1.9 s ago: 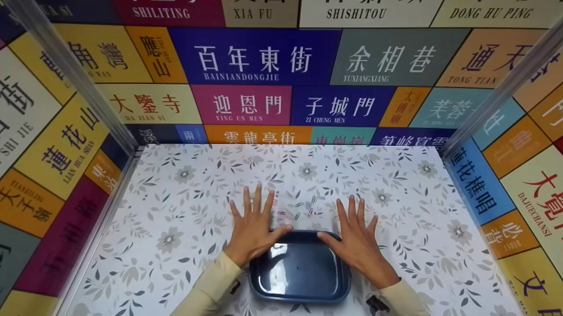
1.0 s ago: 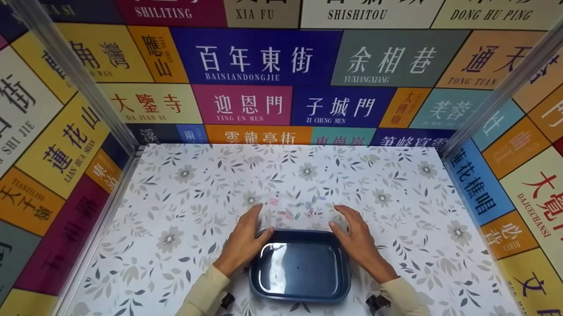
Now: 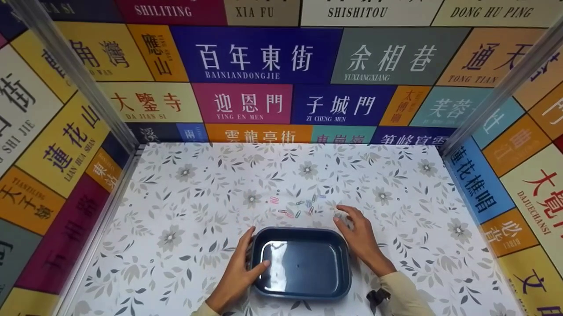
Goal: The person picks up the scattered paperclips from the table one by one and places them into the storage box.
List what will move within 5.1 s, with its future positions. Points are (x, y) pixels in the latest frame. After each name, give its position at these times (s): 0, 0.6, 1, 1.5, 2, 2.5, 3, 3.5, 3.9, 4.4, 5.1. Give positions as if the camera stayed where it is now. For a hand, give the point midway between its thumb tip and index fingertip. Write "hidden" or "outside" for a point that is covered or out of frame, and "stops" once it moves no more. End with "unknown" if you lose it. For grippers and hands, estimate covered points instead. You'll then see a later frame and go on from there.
blue paperclip: (322, 197) (322, 197) (322, 197) (322, 197) (322, 197) (322, 197) (322, 196) (321, 197) (323, 197) (326, 198) (315, 210)
left hand: (267, 237) (267, 246) (267, 248) (268, 255) (269, 254) (269, 254) (269, 253) (269, 253) (269, 252) (269, 252) (268, 257)
right hand: (340, 208) (339, 205) (335, 201) (334, 200) (332, 195) (329, 194) (328, 194) (327, 195) (330, 194) (333, 195) (323, 205)

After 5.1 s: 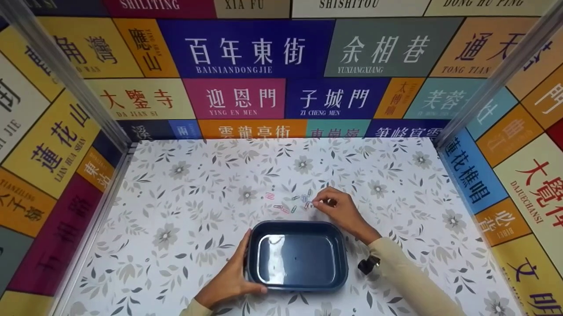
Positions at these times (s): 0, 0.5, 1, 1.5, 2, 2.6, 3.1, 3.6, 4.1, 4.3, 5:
blue paperclip: (311, 205) (302, 218) (291, 228) (282, 235) (275, 241) (266, 248) (265, 254) (267, 258) stops
right hand: (318, 200) (309, 213) (300, 224) (291, 230) (282, 235) (271, 242) (269, 248) (270, 251) (270, 248) (271, 241) (286, 207)

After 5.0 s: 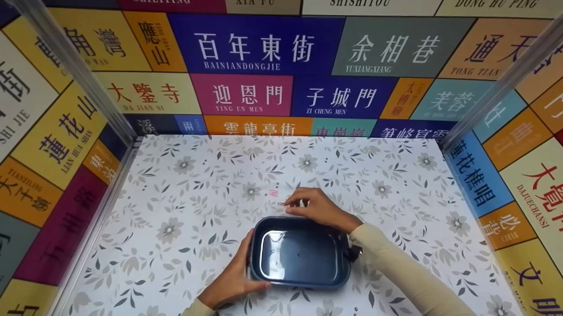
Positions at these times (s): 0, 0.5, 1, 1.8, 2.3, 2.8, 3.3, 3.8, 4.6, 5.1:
right hand: (291, 204) (308, 188) (309, 194) (315, 196) (318, 198) (316, 199) (317, 200) (316, 201) (319, 198) (310, 205)

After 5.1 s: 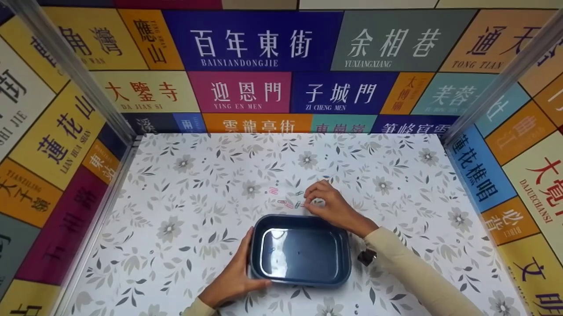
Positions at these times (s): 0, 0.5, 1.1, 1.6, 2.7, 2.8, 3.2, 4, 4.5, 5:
dark red paperclip: (302, 205) (288, 221) (280, 236) (275, 241) (270, 245) (270, 246) (270, 254) stops
right hand: (310, 203) (298, 217) (288, 230) (283, 233) (277, 238) (277, 239) (277, 248) (277, 242) (282, 225) (291, 206)

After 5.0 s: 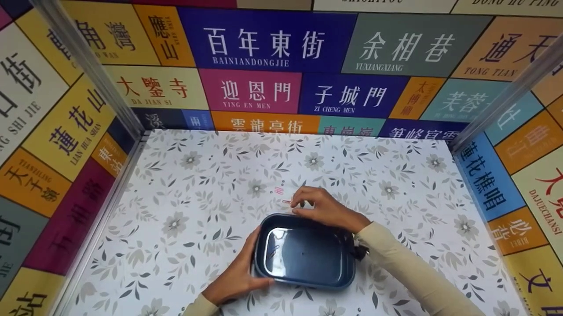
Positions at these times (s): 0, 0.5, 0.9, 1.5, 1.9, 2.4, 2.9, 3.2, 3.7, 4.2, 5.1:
green paperclip: (302, 205) (302, 205) (302, 205) (303, 205) (302, 204) (302, 206) (302, 204) (303, 204) (310, 201) (307, 194) (284, 226)
right hand: (297, 206) (309, 195) (310, 197) (310, 200) (309, 200) (311, 202) (311, 202) (312, 203) (316, 200) (315, 193) (291, 220)

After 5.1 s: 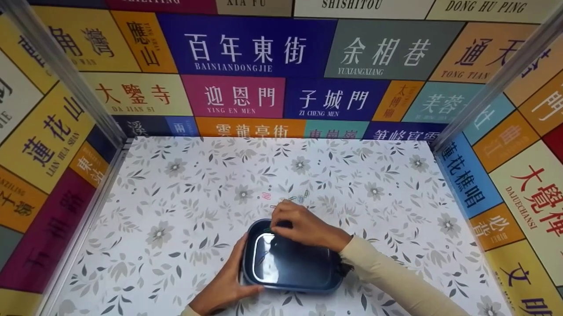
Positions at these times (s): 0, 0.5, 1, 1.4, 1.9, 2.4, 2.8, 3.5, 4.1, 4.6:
green paperclip: (271, 232) (266, 241) (263, 243) (264, 242) (261, 250) stops
right hand: (278, 225) (273, 234) (268, 236) (270, 234) (266, 242) (269, 249) (271, 250) (270, 239) (280, 215) (285, 202)

